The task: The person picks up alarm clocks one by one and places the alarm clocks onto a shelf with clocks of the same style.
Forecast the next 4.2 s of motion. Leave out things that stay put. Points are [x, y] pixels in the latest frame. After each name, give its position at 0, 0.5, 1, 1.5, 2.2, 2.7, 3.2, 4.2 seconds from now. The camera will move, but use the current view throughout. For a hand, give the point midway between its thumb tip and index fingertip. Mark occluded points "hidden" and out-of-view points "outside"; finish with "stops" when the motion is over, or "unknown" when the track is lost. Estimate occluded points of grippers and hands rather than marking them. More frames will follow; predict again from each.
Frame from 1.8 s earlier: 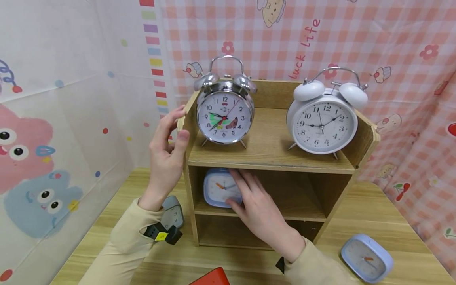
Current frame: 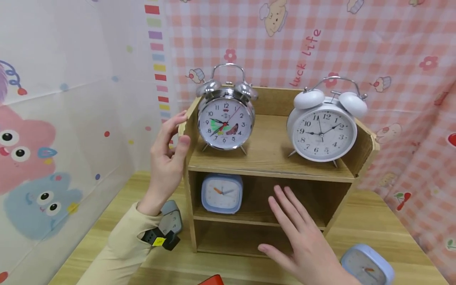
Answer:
right hand: [262, 217] [293, 230] [339, 234] [352, 237] [358, 245] [357, 249] [356, 251] [349, 253]

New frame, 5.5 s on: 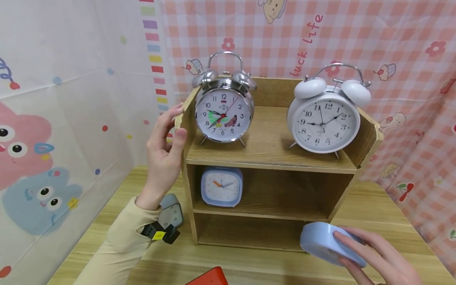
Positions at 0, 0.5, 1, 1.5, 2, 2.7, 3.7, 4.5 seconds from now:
light blue square alarm clock: [332, 245] [311, 213] [301, 200] [297, 196] [294, 193] stops
left hand: [185, 120] [185, 120] [185, 120] [185, 120] [185, 120] [185, 120] [186, 121] [172, 123]
right hand: [331, 242] [309, 213] [298, 197] [291, 191] [290, 185] [290, 180] [291, 178] [293, 195]

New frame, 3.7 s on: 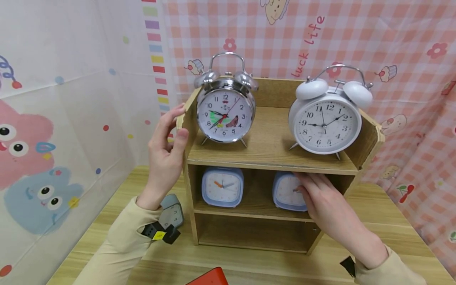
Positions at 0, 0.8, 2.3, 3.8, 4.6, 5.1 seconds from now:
left hand: [187, 121] [174, 123] [200, 241] [210, 275] [215, 272] [219, 266]
right hand: [292, 179] [294, 196] [359, 133] stops

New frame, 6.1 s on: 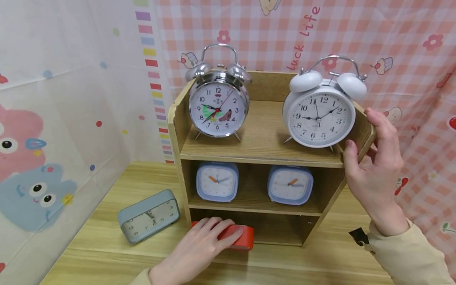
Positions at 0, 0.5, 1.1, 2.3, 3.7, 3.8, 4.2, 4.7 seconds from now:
red rectangular alarm clock: [222, 235] [223, 229] [223, 226] [222, 225] stops
left hand: [231, 231] [233, 223] [231, 221] [227, 217] [228, 218] [230, 223] [226, 244] [209, 249]

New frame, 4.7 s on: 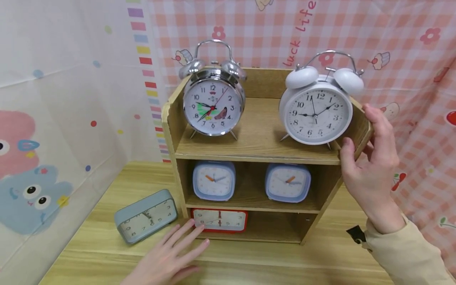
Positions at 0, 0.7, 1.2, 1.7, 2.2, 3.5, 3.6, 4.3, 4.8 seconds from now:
gray-blue rectangular alarm clock: [146, 216] [146, 216] [146, 216] [146, 216] [147, 216] [147, 216] [147, 216] [148, 219] [146, 231]
left hand: [207, 248] [178, 226] [167, 205] [159, 203] [156, 204] [154, 204] [154, 203] [155, 209] [153, 224]

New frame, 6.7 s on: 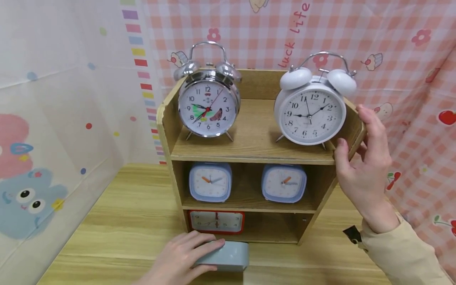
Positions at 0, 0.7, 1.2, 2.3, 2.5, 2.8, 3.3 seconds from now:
gray-blue rectangular alarm clock: [217, 256] [241, 252] [255, 246] [270, 231] [272, 230] [273, 228] [274, 226]
left hand: [223, 250] [243, 244] [256, 239] [271, 225] [273, 225] [275, 223] [278, 222]

